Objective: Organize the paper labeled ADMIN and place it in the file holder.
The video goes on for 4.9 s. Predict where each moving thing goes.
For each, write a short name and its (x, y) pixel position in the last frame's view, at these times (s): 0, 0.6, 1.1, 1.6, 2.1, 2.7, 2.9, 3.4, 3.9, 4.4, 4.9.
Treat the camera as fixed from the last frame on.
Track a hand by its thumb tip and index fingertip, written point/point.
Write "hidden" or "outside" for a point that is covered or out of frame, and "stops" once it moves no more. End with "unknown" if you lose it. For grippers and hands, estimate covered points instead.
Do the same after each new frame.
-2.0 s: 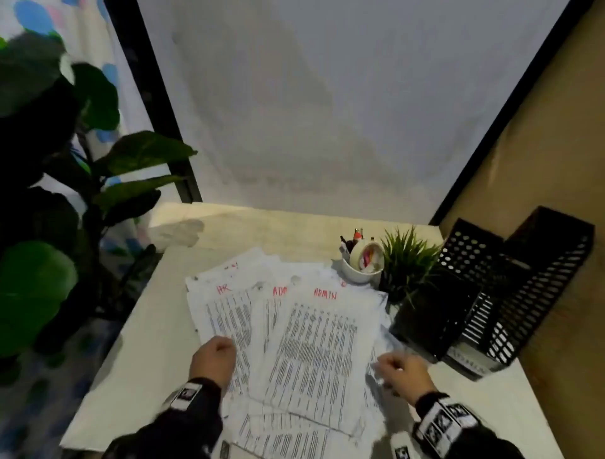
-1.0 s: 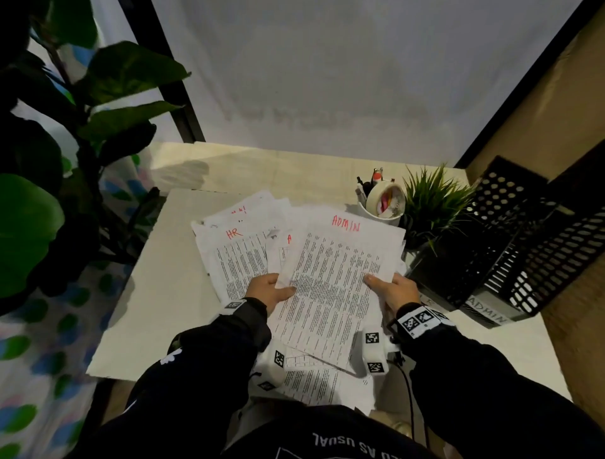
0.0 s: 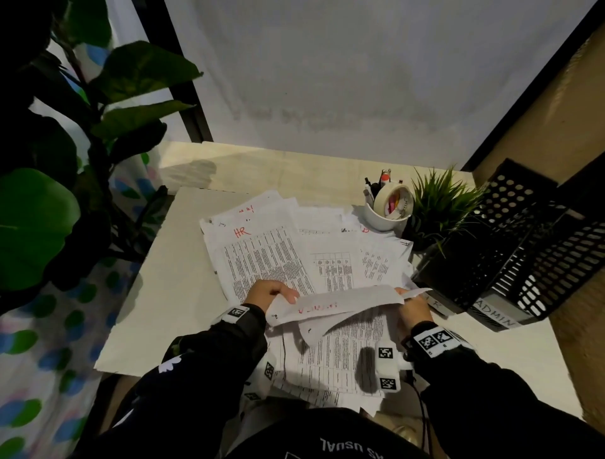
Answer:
thin bunch of ADMIN papers: (338, 317) (348, 261) (429, 245) outside outside (559, 244) (553, 265) stops
bunch of HR papers: (260, 265) (260, 265) (260, 265) (260, 265) (260, 265) (260, 265) (260, 265) (260, 265) (265, 285) (332, 327) (333, 324)
left hand: (287, 307)/(294, 305) (316, 268)/(312, 254) (385, 249)/(371, 268) (568, 220)/(571, 228) (550, 252)/(539, 244) (574, 284)/(528, 267) (530, 285)/(494, 271) (258, 288)/(218, 288) (216, 289)/(226, 288) (259, 297)/(274, 293) (281, 292)/(292, 287)
right hand: (388, 297)/(380, 286) (378, 268)/(384, 253) (459, 263)/(461, 254) (566, 285)/(569, 285) (564, 298)/(563, 308) (565, 290)/(561, 287) outside (368, 284)/(361, 273) (331, 310)/(341, 293) (350, 311)/(360, 299) (364, 322)/(365, 302)

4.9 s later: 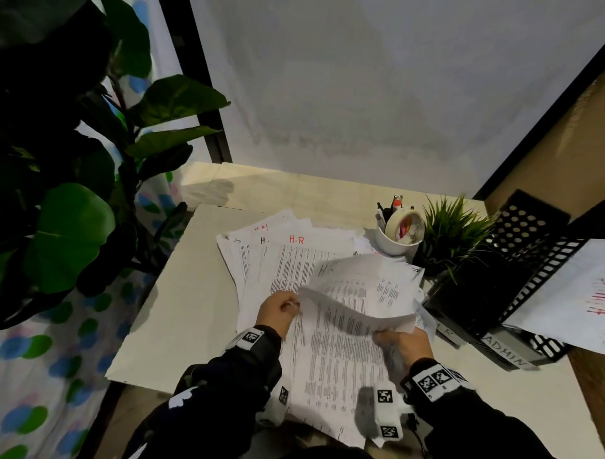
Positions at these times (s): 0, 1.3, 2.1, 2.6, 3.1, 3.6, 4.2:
bunch of HR papers: (342, 345) (339, 350) (344, 343) (337, 351) (348, 327) (369, 254) (379, 283)
left hand: (292, 311)/(303, 306) (275, 306)/(278, 297) (260, 307)/(241, 303) (214, 293)/(221, 289) (280, 322)/(291, 319) (336, 256)/(334, 252) (344, 285)/(340, 291)
right hand: (374, 346)/(375, 325) (371, 339)/(373, 324) (375, 331)/(377, 319) (370, 326)/(370, 326) (377, 304)/(389, 308) (401, 261)/(400, 256) (401, 306)/(403, 298)

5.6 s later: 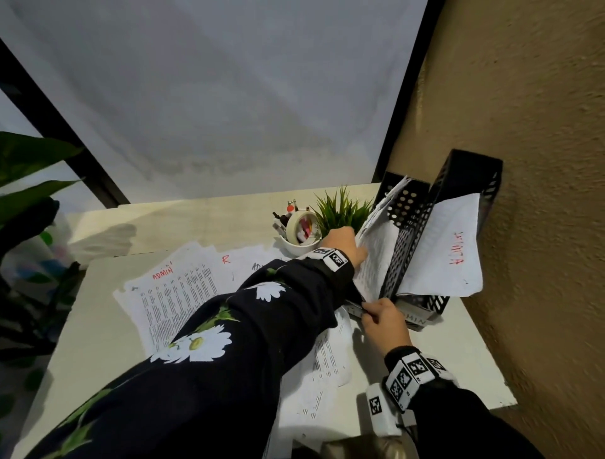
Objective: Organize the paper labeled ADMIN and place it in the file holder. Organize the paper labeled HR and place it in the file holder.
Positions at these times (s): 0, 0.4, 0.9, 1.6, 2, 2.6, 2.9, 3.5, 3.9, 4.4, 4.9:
thick bunch of ADMIN papers: (227, 367) (227, 367) (227, 367) (227, 367) (236, 392) (238, 390) (241, 395) (237, 388) (249, 364) (265, 370) (254, 357)
left hand: (363, 247)/(354, 243) (355, 249)/(354, 249) (339, 239)/(341, 241) (234, 279)/(235, 279) (213, 356)/(196, 354) (191, 353)/(208, 338) (170, 349)/(146, 354) (154, 342)/(156, 336) (199, 368)/(214, 358) (228, 333)/(230, 330) (203, 344)/(220, 327)
right hand: (367, 313)/(363, 305) (379, 309)/(376, 299) (443, 273)/(452, 286) (355, 270)/(370, 258) (288, 346)/(305, 331) (284, 347)/(288, 336) (294, 356)/(290, 343) (290, 346)/(289, 333) (306, 324)/(308, 303) (310, 340)/(320, 309) (299, 314)/(302, 300)

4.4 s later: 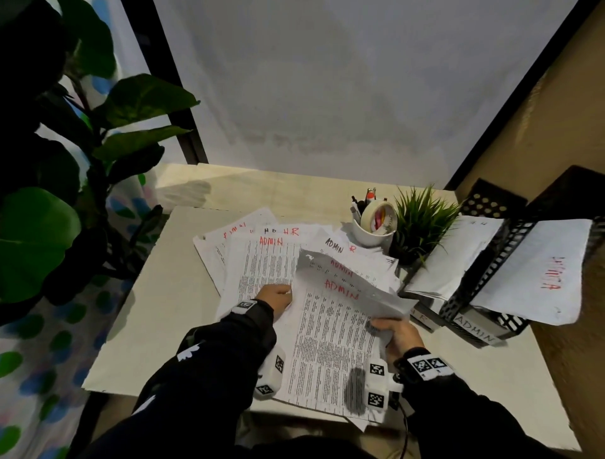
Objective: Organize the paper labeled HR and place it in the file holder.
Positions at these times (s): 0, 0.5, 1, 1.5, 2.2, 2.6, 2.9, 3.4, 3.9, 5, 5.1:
thick bunch of ADMIN papers: (333, 339) (329, 323) (331, 345) (331, 341) (331, 327) (330, 332) (330, 334) (323, 321) (332, 303) (309, 257) (313, 252)
left hand: (290, 298)/(293, 296) (269, 302)/(285, 291) (257, 308)/(220, 301) (210, 296)/(208, 290) (227, 306)/(233, 289) (227, 279)/(230, 280) (215, 264)/(208, 270) (169, 197)/(174, 189) (300, 267)/(287, 273) (262, 233)/(275, 224) (257, 229)/(269, 225)
right hand: (368, 326)/(380, 299) (362, 298)/(364, 287) (364, 300)/(363, 303) (366, 324)/(366, 309) (370, 310)/(367, 295) (368, 320)/(368, 298) (374, 312)/(377, 303) (359, 293)/(366, 292) (383, 283)/(379, 282) (340, 313)/(391, 229) (358, 310)/(393, 230)

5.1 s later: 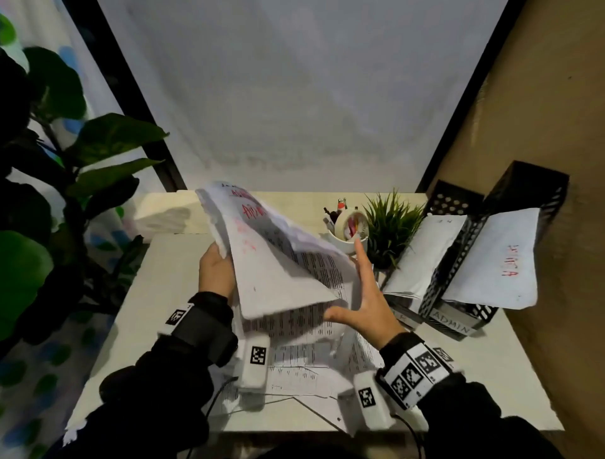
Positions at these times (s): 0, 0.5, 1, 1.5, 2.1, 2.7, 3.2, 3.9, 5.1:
thick bunch of ADMIN papers: (284, 265) (310, 268) (362, 283) (500, 245) (552, 233) (523, 235) (516, 235) (503, 261) (503, 261)
left hand: (230, 249)/(241, 244) (286, 268)/(270, 255) (335, 279)/(331, 294) (453, 244)/(475, 234) (502, 275)/(499, 253) (479, 283)/(484, 270) (482, 294)/(481, 276) (261, 332)/(227, 318) (262, 318)/(265, 304)
right hand: (322, 315)/(355, 236) (337, 285)/(348, 262) (404, 287)/(403, 281) (503, 280)/(511, 290) (556, 262)/(551, 267) (544, 252)/(540, 258) (523, 251)/(527, 261) (349, 304)/(349, 301) (354, 335)/(353, 334)

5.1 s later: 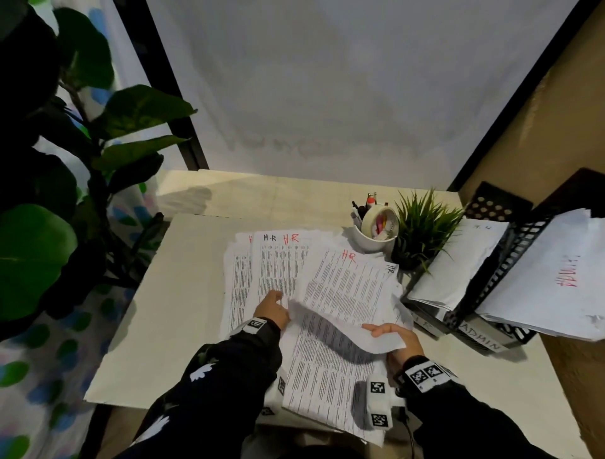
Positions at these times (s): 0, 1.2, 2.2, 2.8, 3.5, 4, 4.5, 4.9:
thick bunch of HR papers: (336, 364) (326, 343) (329, 349) (326, 338) (327, 348) (322, 334) (340, 322) (353, 279)
left hand: (279, 310)/(283, 296) (259, 310)/(257, 317) (275, 306)/(256, 301) (273, 307)/(276, 297) (229, 317)/(227, 321) (251, 309)/(250, 302) (281, 280)/(285, 288) (317, 284)/(308, 266)
right hand: (374, 338)/(374, 339) (361, 323)/(364, 312) (378, 304)/(367, 299) (368, 308)/(366, 303) (368, 322)/(371, 303) (362, 309)/(362, 300) (382, 303)/(388, 283) (382, 280)/(387, 260)

